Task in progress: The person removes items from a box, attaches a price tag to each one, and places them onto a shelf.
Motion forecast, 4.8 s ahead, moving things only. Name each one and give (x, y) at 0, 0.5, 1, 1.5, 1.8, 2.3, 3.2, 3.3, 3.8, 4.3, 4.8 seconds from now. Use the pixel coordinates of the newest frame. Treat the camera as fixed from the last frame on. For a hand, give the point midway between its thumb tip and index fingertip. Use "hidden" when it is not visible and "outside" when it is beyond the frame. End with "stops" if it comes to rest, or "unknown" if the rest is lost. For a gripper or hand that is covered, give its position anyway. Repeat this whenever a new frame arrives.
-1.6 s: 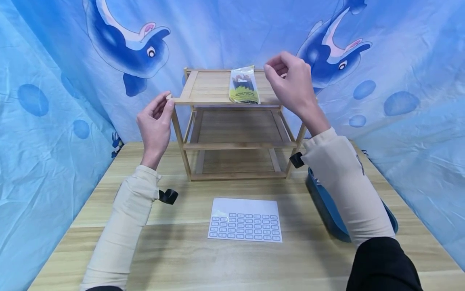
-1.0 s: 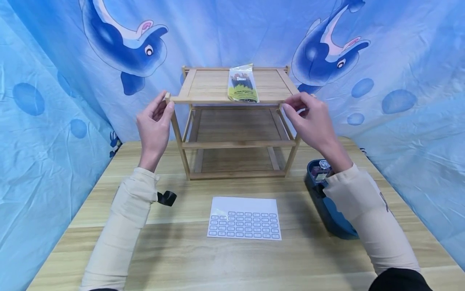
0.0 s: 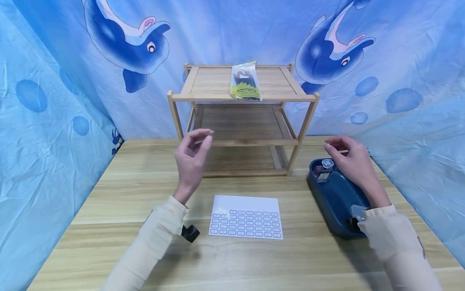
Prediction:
left hand: (204, 135) (244, 163) (275, 188) (302, 207) (314, 216) (331, 223) (335, 224) stops
right hand: (324, 143) (329, 154) (331, 157) (329, 159) (328, 161) (328, 161) (324, 162) stops

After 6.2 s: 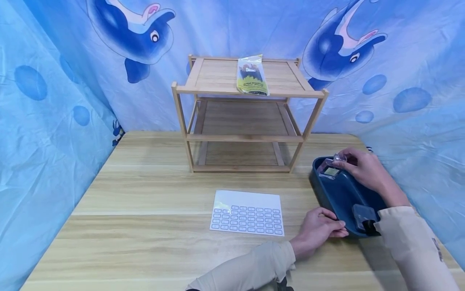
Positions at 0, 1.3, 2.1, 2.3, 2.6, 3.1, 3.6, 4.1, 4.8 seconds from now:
small pink glass perfume bottle: (331, 168) (310, 185) (299, 196) stops
left hand: (340, 223) (340, 223) (342, 224) (342, 223) (342, 223) (337, 230) (298, 212) (239, 191) (216, 192)
right hand: (335, 160) (312, 180) (299, 193) (299, 193) (298, 193) (305, 186) (313, 187) (291, 208) (267, 214)

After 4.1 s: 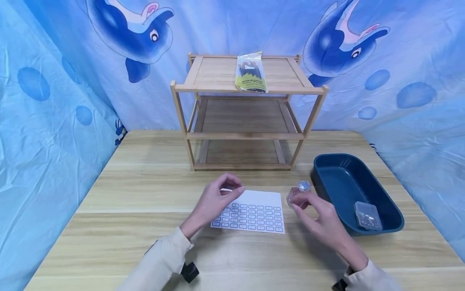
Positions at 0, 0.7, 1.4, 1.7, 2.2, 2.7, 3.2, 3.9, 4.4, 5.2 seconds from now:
white sheet of blue-bordered labels: (248, 211) (247, 210) (243, 211) (243, 211) (239, 212) (238, 213) (236, 212) (237, 208) (238, 201) (238, 203)
left hand: (239, 189) (217, 189) (213, 196) (213, 196) (207, 197) (206, 198) (206, 197) (205, 192) (210, 190) (213, 193)
right hand: (290, 206) (267, 211) (260, 208) (262, 202) (263, 198) (263, 200) (260, 197) (261, 191) (264, 187) (259, 187)

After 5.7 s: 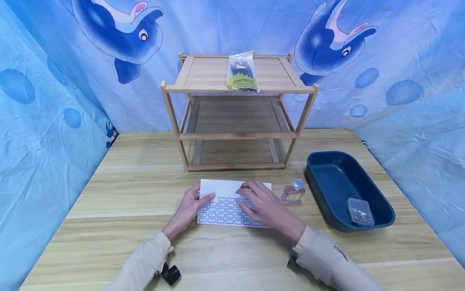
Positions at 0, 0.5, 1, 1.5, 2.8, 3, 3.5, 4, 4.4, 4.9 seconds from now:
right hand: (233, 201) (223, 200) stops

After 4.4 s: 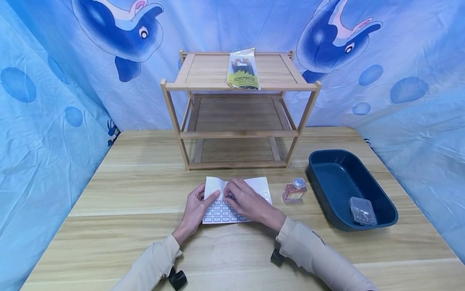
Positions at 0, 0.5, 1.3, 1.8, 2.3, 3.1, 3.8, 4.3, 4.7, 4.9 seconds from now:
left hand: (213, 191) (214, 191) (214, 191) (214, 192) (213, 192) (211, 193) (207, 196) (205, 195) (207, 194) (213, 196)

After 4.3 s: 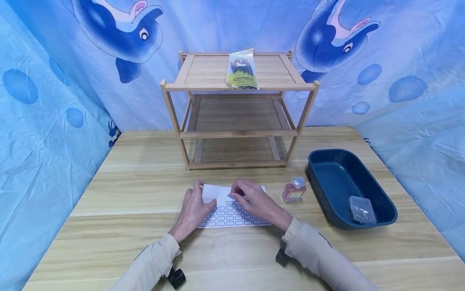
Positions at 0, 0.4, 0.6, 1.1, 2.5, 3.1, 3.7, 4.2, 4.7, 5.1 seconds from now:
small blue-bordered price sticker: (231, 196) (232, 196) (232, 196) (232, 196) (234, 190) (238, 189) (249, 191) (257, 193) (268, 194) (276, 196)
left hand: (205, 194) (207, 194) (214, 195) (224, 200) (226, 194) (230, 194) (240, 194) (249, 198) (261, 199) (268, 199)
right hand: (227, 196) (228, 196) (228, 196) (228, 197) (235, 192) (239, 192) (250, 194) (258, 196) (271, 199) (278, 200)

